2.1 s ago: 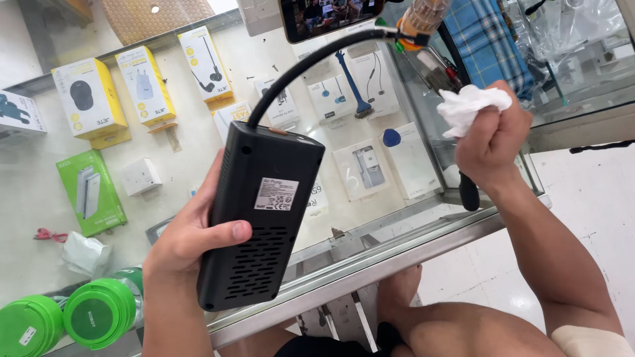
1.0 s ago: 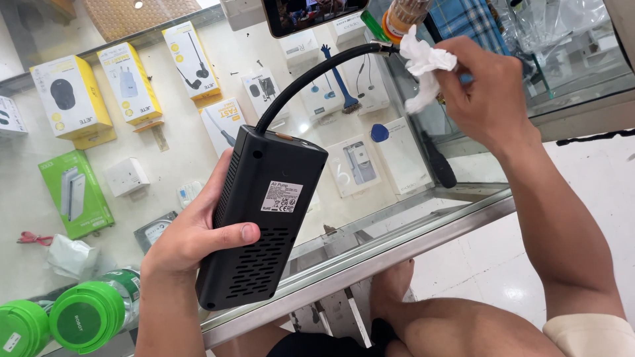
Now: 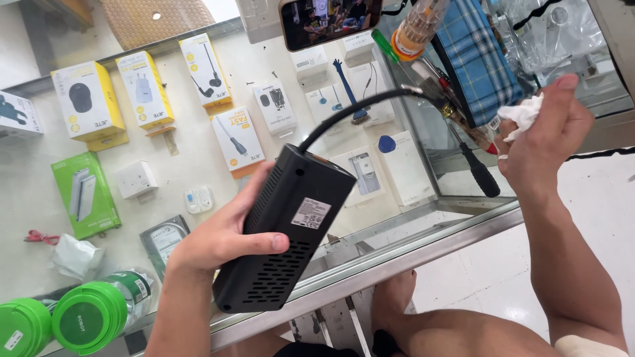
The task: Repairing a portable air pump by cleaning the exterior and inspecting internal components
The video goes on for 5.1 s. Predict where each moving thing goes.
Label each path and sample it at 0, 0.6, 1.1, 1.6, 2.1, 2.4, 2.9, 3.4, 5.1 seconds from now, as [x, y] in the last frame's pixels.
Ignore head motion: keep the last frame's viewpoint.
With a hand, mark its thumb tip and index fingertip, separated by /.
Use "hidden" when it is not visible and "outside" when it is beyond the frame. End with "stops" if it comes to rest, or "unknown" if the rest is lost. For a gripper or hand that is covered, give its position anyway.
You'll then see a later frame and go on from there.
black portable air pump: [285, 230] [307, 236] [313, 239] [309, 249] [316, 235] [308, 237] [305, 231] [329, 213] [329, 213]
black vented pump cover: [292, 234] [313, 241] [318, 242] [315, 252] [324, 248] [316, 246] [307, 233] [334, 213] [334, 213]
crumpled white tissue: [520, 117] [514, 46] [494, 45] [502, 54] [502, 54] [486, 36] [435, 116] [317, 271] [282, 264]
left hand: [283, 242]/[285, 163] [296, 194]/[327, 188] [305, 195]/[334, 180] [309, 192]/[329, 193] [329, 236]/[326, 193] [321, 228]/[319, 193] [299, 197]/[299, 169] [289, 185]/[357, 178] [194, 193]/[300, 137]
right hand: [569, 75]/[540, 127] [508, 61]/[492, 63] [471, 60]/[486, 29] [356, 270]/[308, 191] [424, 143]/[427, 89] [483, 59]/[490, 22] [438, 134]/[443, 115] [334, 277]/[322, 263] [320, 283]/[308, 275]

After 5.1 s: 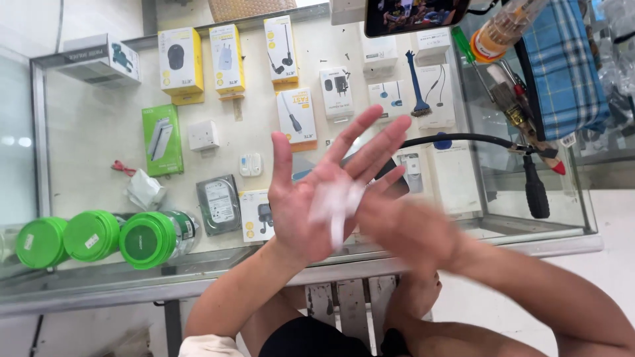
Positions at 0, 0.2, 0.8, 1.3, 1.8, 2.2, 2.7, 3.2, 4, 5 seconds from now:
black portable air pump: [389, 177] [389, 177] [389, 177] [389, 177] [389, 177] [365, 189] [366, 192] [351, 193] [333, 194] [343, 196]
black vented pump cover: [392, 178] [392, 178] [392, 178] [392, 178] [392, 178] [371, 186] [371, 187] [355, 190] [318, 187] [332, 182]
crumpled white tissue: [336, 204] [315, 240] [383, 158] [389, 188] [608, 54] [602, 55] stops
left hand: [274, 130]/[371, 104] [315, 145]/[386, 124] [364, 175]/[391, 150] [385, 190]/[390, 175] [372, 226]/[331, 145] [359, 221]/[348, 159] [369, 220]/[352, 157] [352, 234]/[333, 153] [321, 235]/[293, 180] [322, 234]/[295, 180]
right hand: [361, 238]/[350, 230] [377, 223]/[354, 212] [404, 176]/[391, 170] [406, 190]/[396, 202] [601, 63]/[601, 44] [382, 233]/[373, 155] [375, 222]/[361, 156] [379, 207]/[353, 156] [371, 221]/[356, 159] [367, 225]/[360, 158]

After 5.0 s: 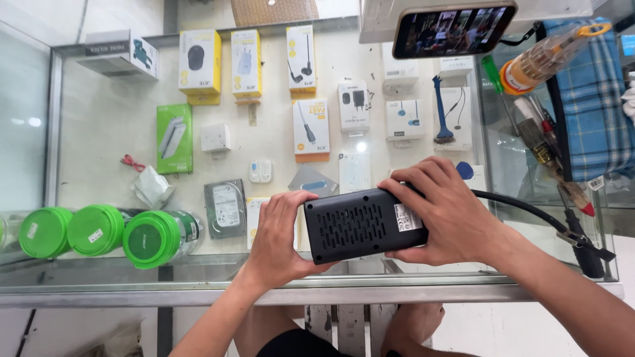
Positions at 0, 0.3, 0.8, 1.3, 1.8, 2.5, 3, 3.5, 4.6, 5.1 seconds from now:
black vented pump cover: [367, 224] [412, 197] [460, 147] [405, 129] [375, 133] [350, 130] [351, 135] stops
left hand: [338, 258]/[314, 201] [340, 258]/[313, 201] [319, 186]/[312, 159] [316, 197]/[312, 193] [329, 210]/[310, 203] [338, 211]/[311, 201] [339, 211]/[311, 200] [339, 209]/[311, 201] stops
right hand: [386, 254]/[384, 186] [429, 244]/[424, 157] [472, 191]/[479, 128] [420, 153]/[416, 125] [391, 129]/[389, 123] [373, 125]/[366, 107] [375, 157]/[371, 116] [388, 174]/[385, 120] [402, 292]/[421, 287] [401, 289]/[419, 284]

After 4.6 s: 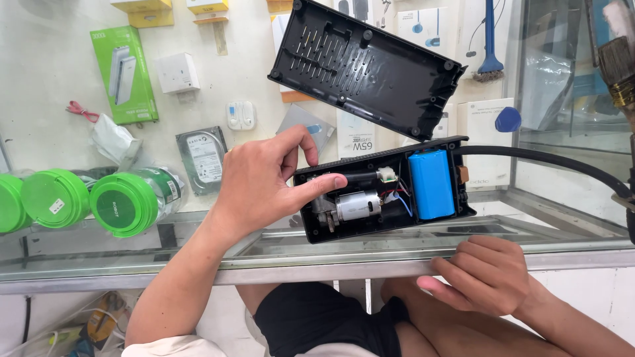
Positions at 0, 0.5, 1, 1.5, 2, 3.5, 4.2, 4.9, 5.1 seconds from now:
left hand: [344, 178]/[303, 169] [344, 177]/[303, 168] [344, 177]/[303, 168] [343, 177]/[302, 168] [308, 151]/[323, 143] [365, 226]/[369, 164] [362, 229]/[365, 161] [366, 236]/[363, 160] [369, 238]/[364, 158]
right hand: [418, 280]/[441, 270] [417, 275]/[438, 266] [419, 272]/[438, 264] [421, 265]/[438, 262] [420, 264]/[435, 260] [436, 220]/[441, 152] [435, 216]/[434, 157] [434, 221]/[427, 156] [448, 222]/[438, 152]

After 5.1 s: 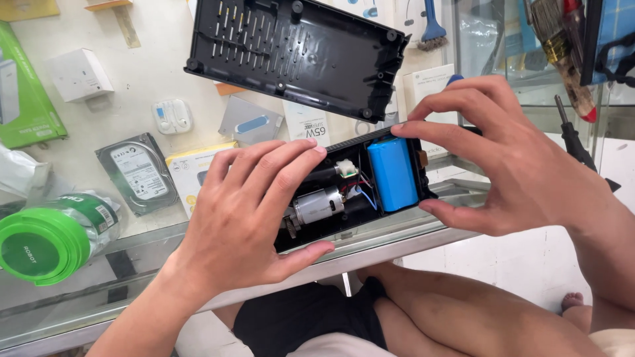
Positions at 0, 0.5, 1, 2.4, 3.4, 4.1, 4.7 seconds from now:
black portable air pump: [347, 190] [353, 192] [352, 184] [347, 190] [326, 191] [312, 194] [292, 194]
blue battery pack: [393, 175] [391, 175] [388, 168] [413, 180] [457, 168] [435, 176] [409, 177]
left hand: [339, 240]/[319, 152] [328, 242]/[312, 150] [329, 244]/[306, 140] [319, 230]/[316, 161] [300, 224]/[296, 165] [303, 244]/[283, 164] [233, 171]/[230, 152]
right hand: [419, 206]/[399, 132] [421, 203]/[399, 133] [424, 193]/[393, 126] [419, 215]/[422, 144] [470, 203]/[465, 124] [441, 212]/[441, 133] [418, 214]/[410, 139]

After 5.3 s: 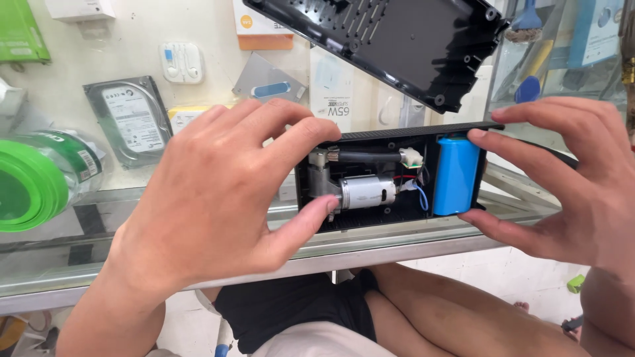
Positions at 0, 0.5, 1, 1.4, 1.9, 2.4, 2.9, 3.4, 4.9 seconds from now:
black portable air pump: [392, 177] [384, 179] [391, 179] [392, 178] [395, 173] [408, 170] [416, 169] [429, 163] [396, 181]
left hand: [332, 196]/[324, 134] [316, 206]/[315, 143] [305, 169]/[316, 151] [304, 164]/[315, 152] [310, 159]/[314, 150] [311, 158]/[319, 152] [380, 197]/[362, 180] [386, 197]/[366, 182] [306, 199]/[305, 179]
right hand: [461, 208]/[475, 134] [458, 220]/[471, 151] [426, 162]/[429, 154] [420, 154]/[424, 152] [413, 202]/[441, 185] [438, 187]/[445, 193] [436, 193]/[414, 176] [465, 165]/[433, 175] [388, 197]/[393, 174]

